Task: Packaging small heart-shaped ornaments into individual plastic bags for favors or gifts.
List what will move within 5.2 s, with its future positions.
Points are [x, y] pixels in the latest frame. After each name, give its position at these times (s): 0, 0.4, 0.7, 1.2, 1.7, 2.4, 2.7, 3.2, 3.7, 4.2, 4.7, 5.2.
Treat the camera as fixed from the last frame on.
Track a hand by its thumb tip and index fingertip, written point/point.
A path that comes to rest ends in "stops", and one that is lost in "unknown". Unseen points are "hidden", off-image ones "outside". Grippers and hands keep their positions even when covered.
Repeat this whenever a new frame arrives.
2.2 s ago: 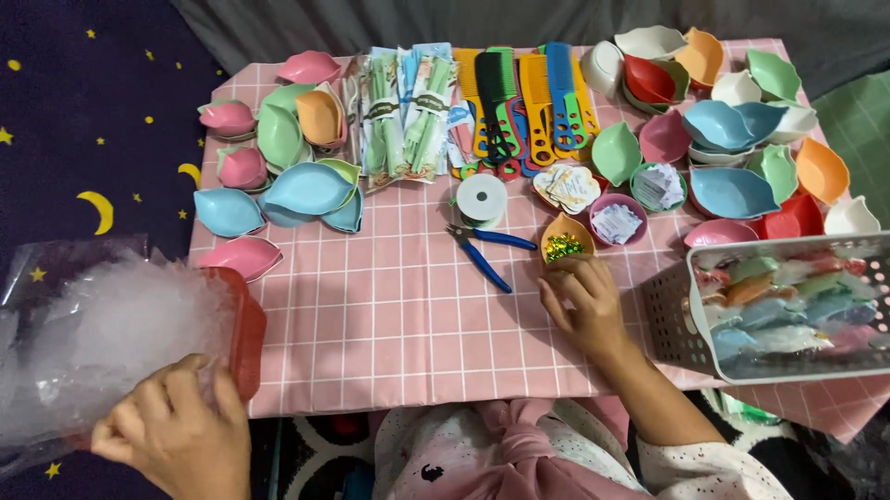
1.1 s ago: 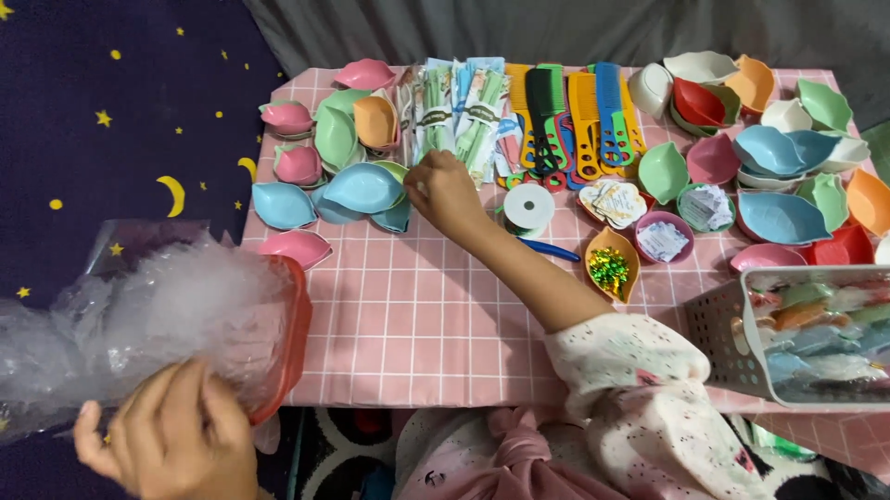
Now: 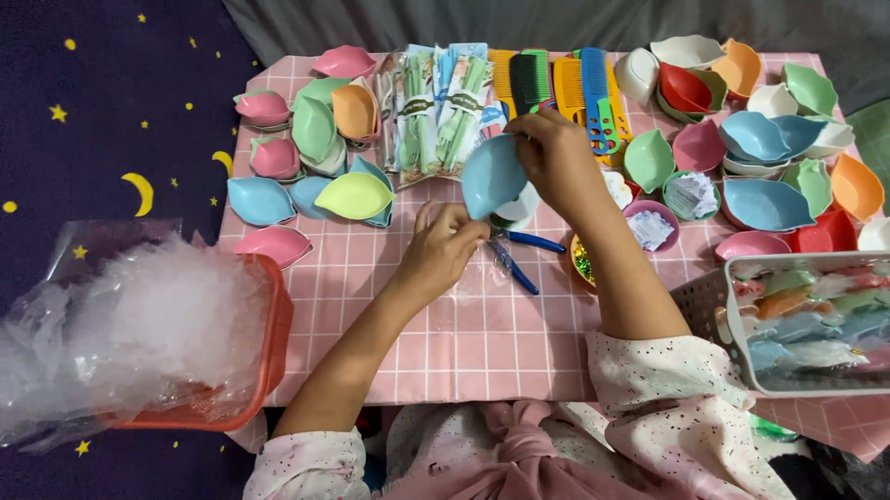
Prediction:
light blue leaf-shaped dish: [494, 175] [496, 218] [497, 210] [487, 232] [476, 250] [480, 254] [477, 255] [481, 253] [482, 254] [481, 254] [483, 252] [489, 259]
left hand: [479, 241]/[484, 234] [487, 220]/[485, 209] [480, 221]/[469, 202] [469, 239]/[482, 226] [452, 222]/[463, 212] [468, 216]/[497, 233] [471, 209]/[497, 234] [475, 209]/[501, 233] [476, 213]/[499, 234] [470, 215]/[493, 231] [478, 214]/[502, 230] [481, 222]/[501, 238]
right hand: [522, 140]/[507, 130] [507, 180]/[493, 176] [512, 177]/[502, 169] [501, 195]/[492, 190] [487, 222]/[481, 211] [497, 190]/[487, 190] [613, 164]/[610, 158] [662, 217]/[675, 211] [657, 219]/[651, 217] [660, 214]/[654, 213] [655, 219]/[638, 210] [652, 206]/[644, 172]

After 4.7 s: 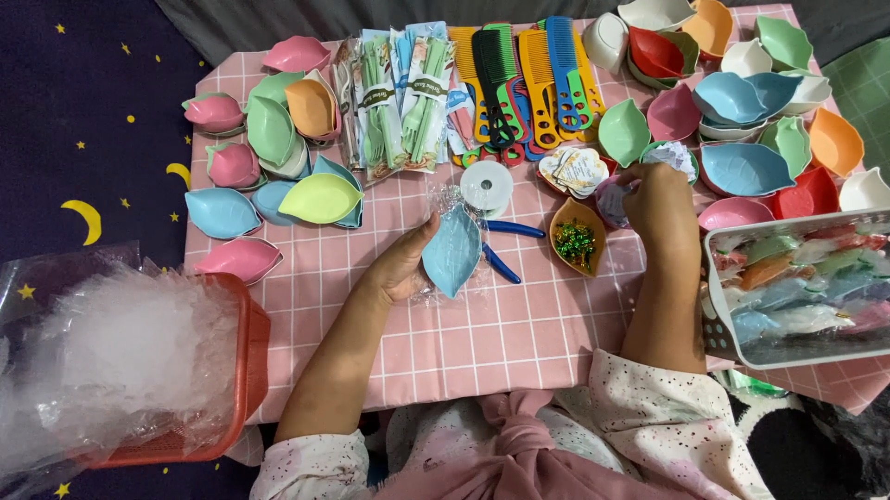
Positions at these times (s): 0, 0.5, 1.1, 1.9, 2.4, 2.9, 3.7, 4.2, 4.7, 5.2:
light blue leaf-shaped dish: [452, 250] [461, 256] [479, 277] [472, 278] [467, 259] [469, 251] [474, 290] [480, 293] stops
small clear plastic bag: [453, 247] [461, 252] [474, 270] [472, 274] [467, 252] [469, 245] [475, 283] [478, 286] stops
small white printed card: hidden [612, 180] [496, 224] [471, 264] [460, 255] [467, 255] [465, 294] [471, 299] stops
left hand: [445, 210]/[473, 222] [450, 217]/[475, 229] [476, 245]/[488, 231] [465, 230]/[487, 229] [452, 227]/[479, 213] [434, 209]/[461, 204] [487, 251]/[499, 239] [485, 244]/[488, 242] stops
right hand: [632, 194]/[614, 186] [626, 183]/[615, 148] [511, 212]/[498, 207] [460, 238]/[472, 235] [481, 233]/[475, 214] [487, 224]/[487, 213] [490, 238]/[477, 241] [494, 232]/[475, 223] [496, 255]/[479, 229] [486, 243]/[481, 238]

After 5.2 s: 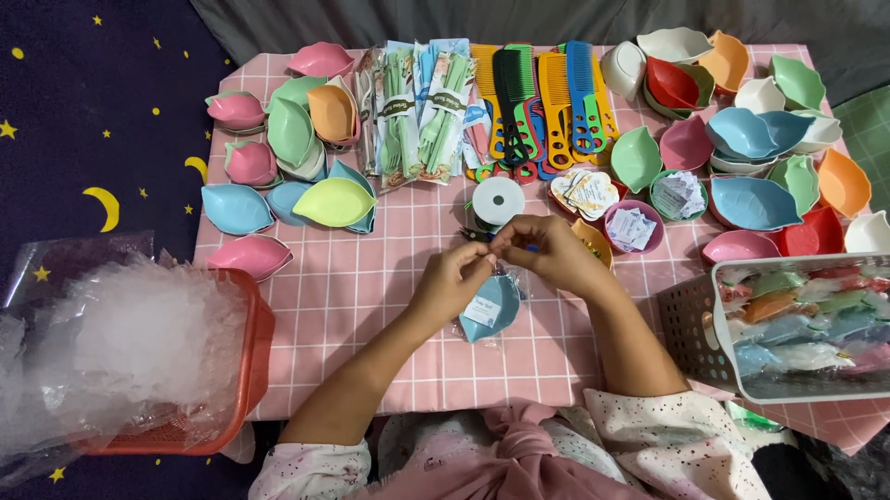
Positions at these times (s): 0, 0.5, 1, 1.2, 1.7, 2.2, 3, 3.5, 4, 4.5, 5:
light blue leaf-shaped dish: [489, 306] [482, 294] [486, 298] [492, 299] [490, 292] [483, 284] [484, 287] [482, 285] [494, 274] [482, 282] [494, 297]
small clear plastic bag: [489, 299] [482, 289] [486, 292] [492, 293] [490, 288] [483, 280] [484, 282] [482, 281] [493, 270] [483, 277] [494, 291]
small white printed card: [481, 311] [476, 298] [482, 303] [492, 306] [488, 299] [477, 287] [482, 290] [479, 285] [491, 277] [475, 293] [492, 314]
left hand: [496, 261]/[498, 257] [479, 250]/[482, 244] [491, 259]/[487, 245] [485, 255]/[484, 245] [471, 241]/[470, 250] [472, 246]/[471, 241] [479, 252]/[473, 234] [464, 240]/[468, 238] [472, 243]/[483, 228] [482, 233]/[477, 224] [481, 241]/[484, 240]
right hand: [495, 256]/[491, 251] [494, 255]/[484, 253] [486, 249]/[480, 238] [486, 250]/[474, 244] [481, 256]/[485, 249] [477, 248]/[474, 242] [480, 254]/[473, 238] [474, 248]/[477, 243] [486, 240]/[482, 237] [487, 243]/[479, 238] [493, 248]/[491, 243]

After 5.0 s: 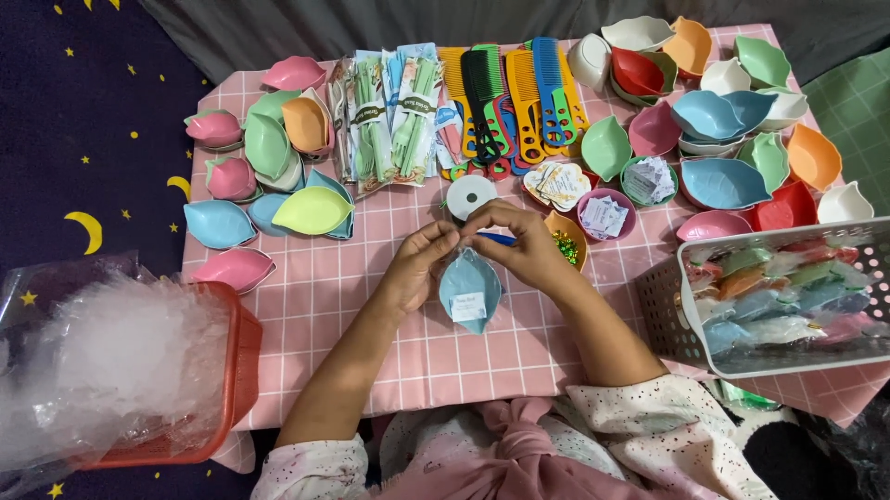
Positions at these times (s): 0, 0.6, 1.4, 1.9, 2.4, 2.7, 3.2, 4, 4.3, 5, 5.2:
light blue leaf-shaped dish: [470, 290] [459, 309] [469, 292] [475, 277] [431, 234] [429, 238] [432, 234] [434, 240] [439, 244] stops
small clear plastic bag: [470, 285] [457, 306] [469, 291] [473, 277] [434, 241] [430, 242] [434, 239] [434, 241] [439, 246] stops
small white printed card: [469, 307] [442, 323] [461, 310] [466, 296] [446, 257] [434, 254] [437, 243] [437, 245] [441, 248] stops
left hand: [456, 237]/[459, 235] [487, 258]/[497, 270] [479, 243]/[489, 256] [471, 217]/[485, 222] [393, 196]/[409, 195] [394, 204]/[401, 201] [387, 201]/[398, 199] [397, 199]/[407, 204] [402, 202]/[415, 210] stops
right hand: [463, 242]/[460, 237] [490, 254]/[488, 258] [483, 239]/[476, 236] [475, 236]/[491, 226] [435, 294]/[447, 199] [447, 281]/[450, 198] [436, 291]/[444, 207] [448, 260]/[460, 200] [562, 223]/[558, 228] [539, 240]/[543, 241] [554, 228]/[556, 228]

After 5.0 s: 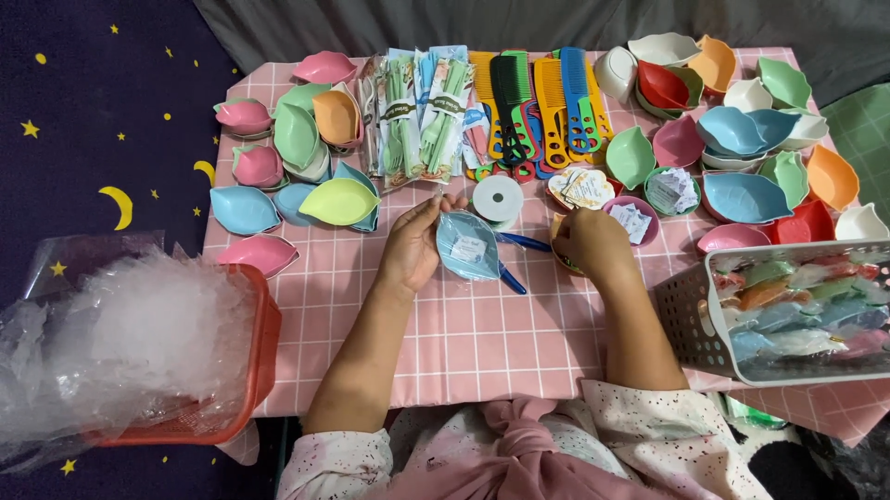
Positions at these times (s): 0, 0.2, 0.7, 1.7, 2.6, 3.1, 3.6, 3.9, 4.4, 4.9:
light blue leaf-shaped dish: [467, 244] [468, 245] [476, 253] [505, 276] [482, 258] [498, 265] [502, 262] stops
small clear plastic bag: [467, 246] [468, 246] [476, 253] [503, 269] [484, 255] [496, 261] [501, 261] stops
small white printed card: [469, 249] [470, 248] [476, 255] [502, 280] [480, 263] hidden hidden hidden hidden hidden
gold twist tie: hidden hidden [581, 216] [504, 221] [502, 228] hidden hidden hidden hidden hidden
left hand: [437, 197]/[448, 208] [438, 197]/[449, 209] [451, 201]/[461, 214] [486, 224]/[497, 233] [491, 226]/[496, 243] [480, 221]/[485, 222] [487, 221]/[493, 225] [491, 218]/[499, 221] [482, 223]/[490, 217] [484, 222]/[491, 222]
right hand: [560, 244]/[563, 245] [577, 232]/[577, 232] [583, 230]/[584, 222] [506, 220]/[504, 225] [510, 228]/[505, 226] [488, 249]/[481, 242] [483, 246]/[483, 241] [481, 247]/[483, 243] [489, 230]/[489, 229] [498, 224]/[497, 220]

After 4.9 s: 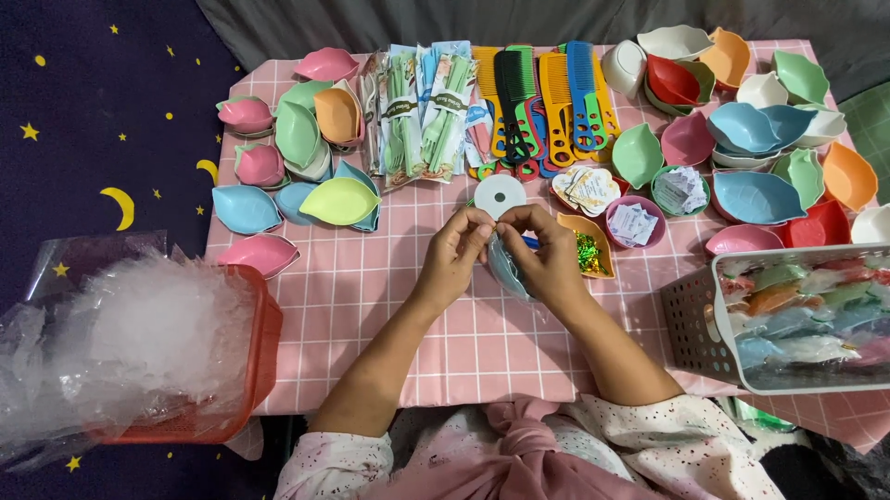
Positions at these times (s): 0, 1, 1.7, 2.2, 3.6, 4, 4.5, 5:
light blue leaf-shaped dish: [506, 267] [498, 280] [489, 269] [486, 276] [479, 247] [481, 246] [489, 262] [490, 268]
small clear plastic bag: [505, 264] [498, 278] [489, 267] [486, 272] [481, 247] [481, 246] [489, 259] [489, 266]
left hand: [486, 225]/[492, 225] [491, 233]/[488, 215] [487, 229]/[486, 215] [491, 236]/[495, 228] [491, 239]/[497, 227] [494, 235]/[495, 223] [504, 240]/[499, 229] [498, 235]/[499, 231]

